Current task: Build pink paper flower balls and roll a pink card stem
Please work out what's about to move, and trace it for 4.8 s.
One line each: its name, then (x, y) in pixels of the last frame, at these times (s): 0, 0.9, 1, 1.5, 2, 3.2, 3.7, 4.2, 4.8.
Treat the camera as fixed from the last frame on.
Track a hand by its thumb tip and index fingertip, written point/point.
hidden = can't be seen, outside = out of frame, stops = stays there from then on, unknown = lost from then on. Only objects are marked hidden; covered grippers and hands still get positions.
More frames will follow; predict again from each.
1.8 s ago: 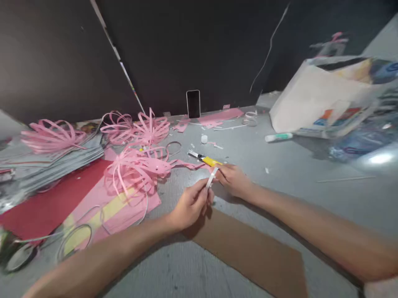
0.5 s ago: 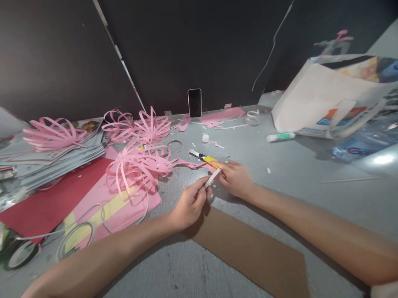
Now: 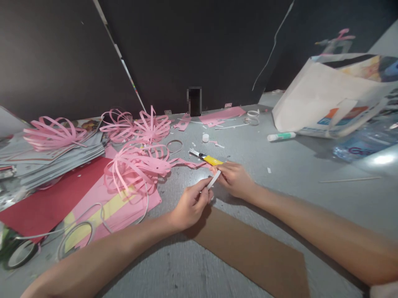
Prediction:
thin white tape roll: (213, 180) (202, 178) (202, 177) (202, 177) (203, 177) (205, 161) (208, 157) stops
pink paper flower ball with strip-wrapped stem: (137, 168) (137, 168) (137, 168) (137, 168) (137, 168) (137, 168) (137, 168) (127, 166) (126, 167)
left hand: (210, 187)/(218, 182) (210, 188)/(213, 196) (210, 187)/(213, 196) (209, 187)/(211, 197) (203, 181)/(211, 181) (201, 188)/(208, 173) (182, 165)/(187, 155) (160, 165)/(166, 167) (177, 170)/(182, 172)
right hand: (214, 173)/(211, 174) (215, 182)/(207, 181) (216, 181)/(208, 182) (214, 182)/(205, 180) (217, 175)/(207, 174) (216, 168)/(212, 164) (218, 164)/(216, 162) (216, 164)/(215, 163) (219, 162)/(217, 161)

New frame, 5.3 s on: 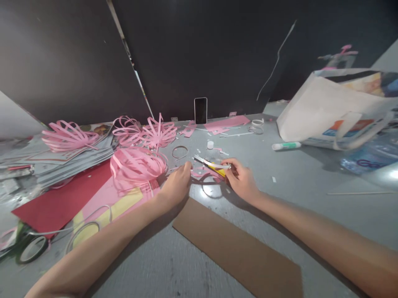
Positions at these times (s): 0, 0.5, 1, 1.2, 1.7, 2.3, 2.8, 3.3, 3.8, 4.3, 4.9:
thin white tape roll: (216, 164) (216, 163) (217, 161) (221, 155) (219, 155) (237, 153) (221, 168) (219, 175) (220, 177) (230, 165) (238, 158)
pink paper flower ball with strip-wrapped stem: (138, 170) (140, 170) (141, 171) (144, 173) (145, 170) (143, 172) (144, 172) (144, 177) (145, 182) (145, 191) (148, 184)
left hand: (181, 181)/(191, 174) (200, 189)/(207, 187) (215, 186)/(217, 184) (223, 182)/(223, 176) (218, 186)/(222, 184) (209, 184)/(218, 176) (206, 184)/(213, 167) (171, 179)/(172, 172) (170, 194)/(168, 199) (189, 189)/(194, 187) (200, 180)/(199, 187)
right hand: (225, 168)/(222, 166) (226, 168)/(220, 164) (226, 163)/(221, 160) (227, 161)/(224, 156) (228, 159)/(224, 157) (224, 168)/(231, 170) (215, 182)/(228, 178) (214, 189)/(233, 179) (216, 181)/(233, 180) (230, 159)/(233, 172) (239, 154)/(242, 164)

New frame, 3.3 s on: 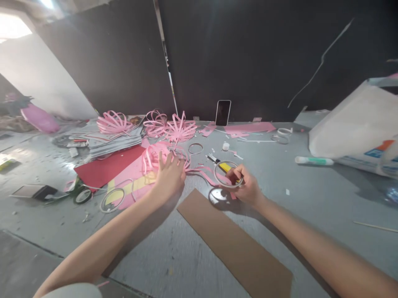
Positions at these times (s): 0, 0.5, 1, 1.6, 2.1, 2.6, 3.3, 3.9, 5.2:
thin white tape roll: (227, 174) (228, 176) (240, 167) (250, 161) (229, 163) (231, 171) (222, 176) (219, 179) (221, 168)
pink paper flower ball with strip-wrapped stem: (162, 161) (162, 165) (162, 170) (164, 166) (164, 168) (163, 171) (165, 169) stops
left hand: (183, 169)/(186, 164) (180, 182)/(178, 186) (198, 181)/(203, 181) (209, 175)/(207, 181) (214, 184)/(214, 187) (214, 188)/(210, 192) (218, 173)/(216, 183) (217, 174)/(214, 184) (222, 173)/(218, 177)
right hand: (220, 185)/(241, 180) (223, 178)/(241, 182) (241, 161)/(243, 174) (250, 158)/(253, 168) (220, 172)/(233, 174) (228, 168)/(241, 177) (216, 177)/(233, 182) (214, 180)/(231, 185) (223, 175)/(224, 178)

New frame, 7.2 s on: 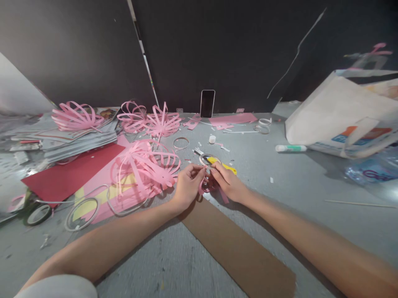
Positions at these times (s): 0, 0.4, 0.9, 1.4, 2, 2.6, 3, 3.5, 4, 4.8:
thin white tape roll: (208, 161) (208, 162) (208, 163) (208, 163) (208, 163) (208, 164) (208, 164) (209, 163) (208, 164) (207, 169)
left hand: (208, 168)/(205, 171) (208, 169)/(206, 171) (207, 168)/(205, 172) (206, 170)/(204, 176) (208, 171)/(206, 178) (209, 173)/(207, 178) (209, 172)/(207, 178) (211, 172)/(207, 179) (211, 172)/(206, 178) (207, 174)/(207, 173)

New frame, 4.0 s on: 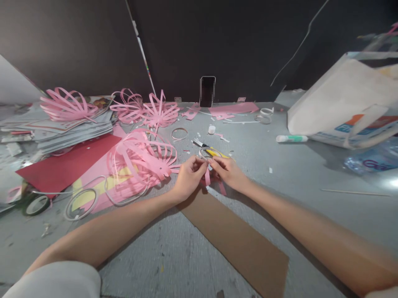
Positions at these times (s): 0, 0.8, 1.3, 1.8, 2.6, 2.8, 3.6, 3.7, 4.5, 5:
thin white tape roll: (207, 154) (206, 160) (209, 163) (210, 161) (190, 153) (185, 152) (188, 151) (189, 150) (187, 159) (187, 158)
left hand: (210, 162)/(205, 168) (206, 164)/(206, 164) (212, 164)/(211, 170) (213, 164)/(211, 170) (194, 150)/(193, 157) (187, 147)/(187, 156) (191, 150)/(190, 155) (190, 149)/(190, 154) (185, 148)/(188, 157) (185, 148)/(187, 157)
right hand: (208, 160)/(214, 172) (209, 165)/(213, 171) (212, 161)/(211, 161) (212, 162)/(209, 156) (219, 155)/(215, 151) (215, 160)/(212, 145) (212, 165)/(209, 152) (216, 159)/(215, 150) (212, 162)/(208, 157) (212, 161)/(208, 157)

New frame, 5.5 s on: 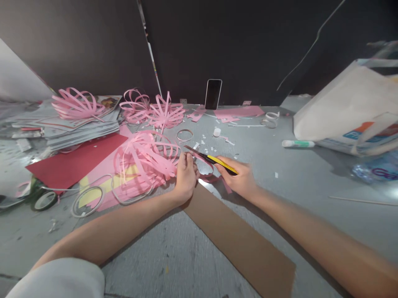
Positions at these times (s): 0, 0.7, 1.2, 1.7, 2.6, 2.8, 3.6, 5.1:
thin white tape roll: (193, 160) (193, 160) (193, 160) (192, 160) (195, 161) (196, 161) (204, 151) (201, 160)
right hand: (218, 166)/(212, 160) (217, 166)/(212, 159) (217, 166)/(212, 160) (217, 166)/(212, 160) (218, 166)/(213, 159) (220, 166)/(215, 160) (217, 165)/(219, 172) (217, 165)/(220, 171)

